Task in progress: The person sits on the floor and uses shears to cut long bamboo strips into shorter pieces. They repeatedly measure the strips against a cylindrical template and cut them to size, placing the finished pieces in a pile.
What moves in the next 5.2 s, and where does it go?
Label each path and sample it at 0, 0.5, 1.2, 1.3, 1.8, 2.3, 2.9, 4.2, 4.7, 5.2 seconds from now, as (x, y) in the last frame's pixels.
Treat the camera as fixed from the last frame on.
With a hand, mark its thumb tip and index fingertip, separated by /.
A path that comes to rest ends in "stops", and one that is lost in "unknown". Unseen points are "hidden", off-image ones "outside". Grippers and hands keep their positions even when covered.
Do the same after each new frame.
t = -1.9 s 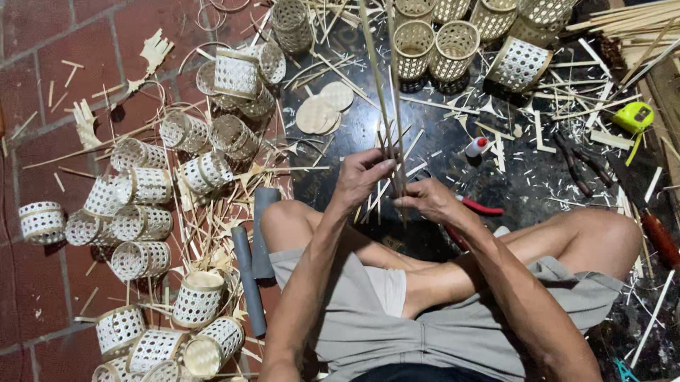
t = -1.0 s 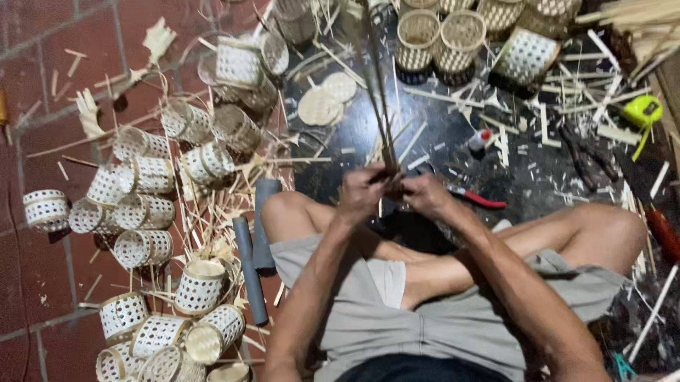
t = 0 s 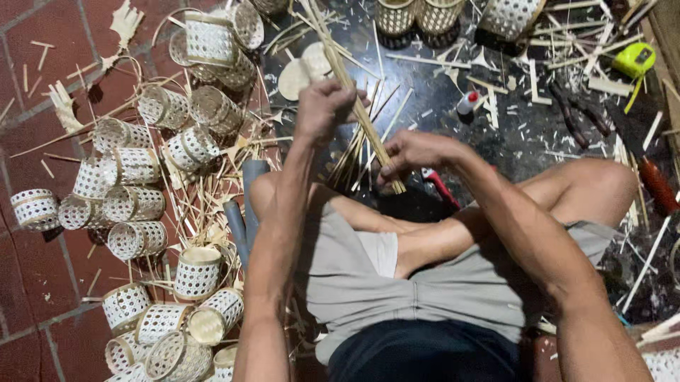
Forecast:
red-handled shears: (438, 186) (438, 186) (435, 145) (441, 140) (438, 148) (438, 144) (438, 145) (431, 171) stops
short dark bamboo measuring stick: (363, 122) (369, 120) (365, 78) (373, 92) (396, 122) (396, 121) (397, 123) hidden (449, 135) (395, 128)
bunch of long thin bamboo strips: (345, 85) (352, 84) (401, 45) (423, 57) (484, 88) (486, 85) (492, 96) (530, 95) (534, 102) (489, 94)
left hand: (351, 90)/(356, 89) (355, 75)/(360, 76) (342, 94)/(350, 100) (354, 104)/(360, 108) (386, 127)/(382, 129) (384, 123)/(383, 128) (386, 127)/(385, 127) (387, 104)/(384, 106) (438, 137)/(435, 137) (393, 118)/(391, 129)
right hand: (384, 172)/(381, 175) (390, 165)/(381, 168) (430, 162)/(437, 139) (429, 156)/(436, 127) (426, 161)/(433, 145) (422, 160)/(426, 137) (421, 163)/(425, 139) (487, 108)/(500, 120) (522, 107)/(515, 115) (467, 119)/(465, 116)

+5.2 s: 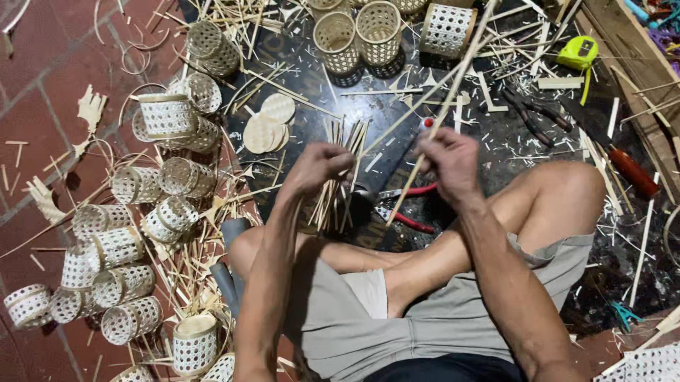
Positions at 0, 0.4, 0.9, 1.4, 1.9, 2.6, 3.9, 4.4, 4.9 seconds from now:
red-handled shears: (399, 206) (399, 206) (399, 206) (399, 206) (399, 206) (399, 206) (393, 209) (405, 175) (404, 171)
short dark bamboo measuring stick: (356, 164) (346, 165) (367, 130) (379, 126) (375, 133) (380, 132) (333, 152) (322, 141) (347, 160)
bunch of long thin bamboo strips: (438, 117) (377, 98) (354, 88) (360, 75) (355, 77) (365, 78) (313, 119) (361, 94) (416, 121)
left hand: (352, 156)/(353, 166) (338, 170)/(344, 175) (342, 98)/(353, 92) (363, 97)/(370, 85) (375, 139)/(379, 129) (381, 139)/(387, 131) (316, 111)/(321, 112) (310, 152)/(318, 152) (334, 161)/(334, 164)
right hand: (423, 144)/(420, 141) (367, 132)/(362, 125) (373, 124)/(369, 118) (384, 131)/(381, 127) (388, 159)/(383, 156) (394, 169)/(387, 167) (400, 224)/(395, 179) (408, 193)/(401, 170) (401, 187)/(400, 166)

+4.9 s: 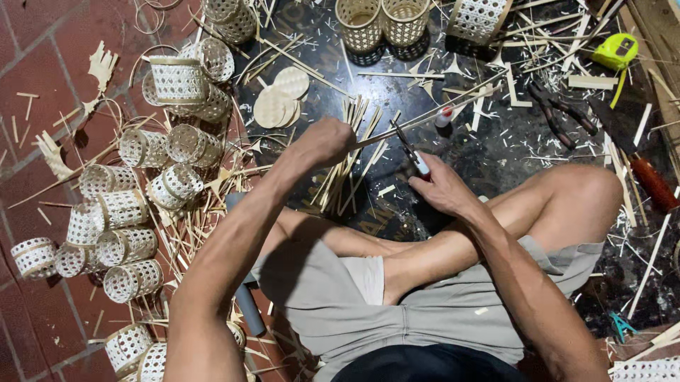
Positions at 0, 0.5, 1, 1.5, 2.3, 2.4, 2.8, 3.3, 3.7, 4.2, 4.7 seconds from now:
red-handled shears: (418, 161) (419, 161) (429, 181) (411, 167) (421, 165) (424, 164) (426, 167) (427, 161) (430, 169) (431, 183) (431, 183)
small glue bottle with red cap: (444, 117) (444, 117) (444, 117) (444, 117) (444, 117) (444, 117) (444, 117) (444, 117) (444, 117) (417, 80) (419, 22)
short dark bamboo measuring stick: (359, 144) (356, 140) (337, 117) (341, 128) (358, 147) (359, 150) (356, 155) (349, 145) (340, 129) (334, 136) (351, 130)
left hand: (345, 144)/(345, 147) (341, 147)/(342, 157) (337, 131)/(338, 132) (337, 141)/(340, 135) (343, 155)/(346, 156) (344, 157)/(346, 158) (351, 166)/(349, 166) (340, 155)/(343, 153) (353, 136)/(350, 138) (336, 140)/(336, 143) (348, 141)/(348, 141)
right hand: (412, 177)/(413, 155) (409, 175)/(420, 161) (425, 200)/(434, 161) (410, 186)/(426, 150) (413, 180)/(416, 152) (414, 181)/(418, 151) (416, 183)/(419, 161) (422, 177)/(423, 145) (419, 181)/(427, 149) (424, 102)/(436, 94) (420, 34)/(432, 24)

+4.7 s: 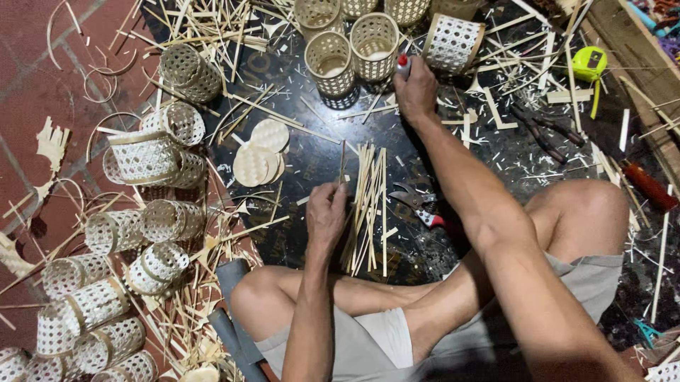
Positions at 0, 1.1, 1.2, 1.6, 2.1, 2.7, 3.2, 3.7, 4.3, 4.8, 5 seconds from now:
short dark bamboo measuring stick: (342, 175) (369, 193) (370, 191) (344, 184) (343, 192) (342, 203) (344, 207) (348, 213) (390, 240) (391, 239) (399, 230)
bundle of short cut bamboo pieces: (367, 207) (393, 231) (400, 235) (617, 105) (659, 88) outside stops
left hand: (342, 187)/(341, 186) (369, 203)/(367, 210) (366, 201)/(371, 205) (344, 188)/(346, 185) (334, 133)/(331, 131) (337, 183)/(339, 175) (343, 196)/(342, 188) (340, 194)/(337, 184) (393, 240)/(396, 238) (393, 243)/(394, 245) (400, 237)/(403, 232)
right hand: (395, 69)/(406, 58) (374, 215)/(379, 204) (381, 212)/(385, 202) (612, 74)/(636, 55) (670, 61)/outside (604, 15)/(593, 18) outside outside (439, 185)/(431, 184) (434, 188)/(429, 192) (418, 202)/(414, 198)

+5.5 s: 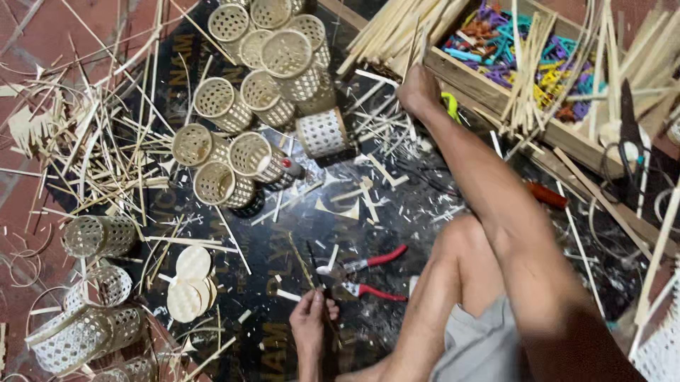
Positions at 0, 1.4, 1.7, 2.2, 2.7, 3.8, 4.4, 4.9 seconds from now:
red-handled shears: (361, 276) (361, 276) (361, 276) (361, 276) (361, 276) (361, 276) (361, 276) (346, 259)
short dark bamboo measuring stick: (314, 289) (311, 283) (315, 275) (263, 282) (269, 299) (276, 300) (237, 321) (210, 351)
pair of long flat bamboo strips: hidden (426, 4) (318, 138) (213, 226) (212, 250) (225, 226) (188, 277) (228, 244)
left hand: (318, 294)/(325, 290) (315, 287)/(313, 278) (305, 270)/(308, 258) (274, 306)/(273, 294) (258, 311)/(257, 300) (266, 312)/(264, 299) (219, 305)/(227, 293) (224, 318)/(228, 315)
right hand: (398, 87)/(413, 74) outside (322, 198)/(315, 186) (264, 299)/(258, 297) (287, 299)/(276, 299) (288, 318)/(280, 319) (298, 316)/(287, 296) (357, 268)/(353, 241)

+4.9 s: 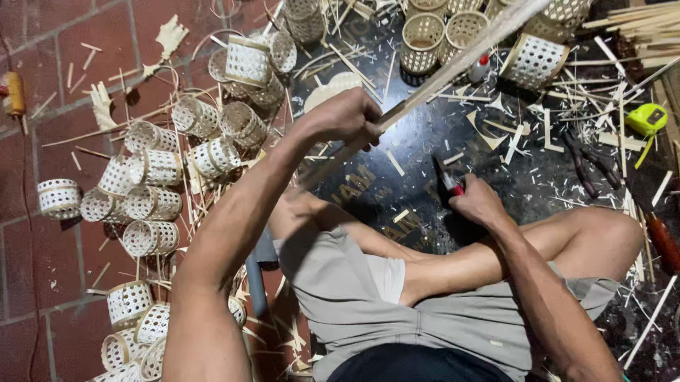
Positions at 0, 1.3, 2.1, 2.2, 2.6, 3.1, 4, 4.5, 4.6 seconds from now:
red-handled shears: (452, 187) (440, 190) (435, 218) stops
short dark bamboo measuring stick: (351, 149) (384, 171) (396, 136) (397, 130) (408, 133) (455, 139) (476, 143) (472, 135) (473, 134)
pair of long flat bamboo strips: (436, 83) (498, 136) (520, 117) (519, 121) (534, 125) (482, 120) (486, 98) (496, 89) (498, 86)
left hand: (379, 135)/(380, 136) (396, 170)/(402, 166) (397, 139)/(388, 140) (399, 132)/(392, 135) (427, 118)/(427, 121) (468, 98)/(480, 95) (485, 113)/(497, 97) (490, 132)/(490, 120) (488, 135)/(488, 121)
right hand: (449, 202)/(463, 182) (432, 203)/(438, 195) (510, 103)/(526, 112) (512, 108)/(535, 114) (535, 114)/(539, 110) (473, 136)/(466, 139) (467, 139)/(456, 149) (448, 157)/(449, 149) (451, 155)/(456, 149)

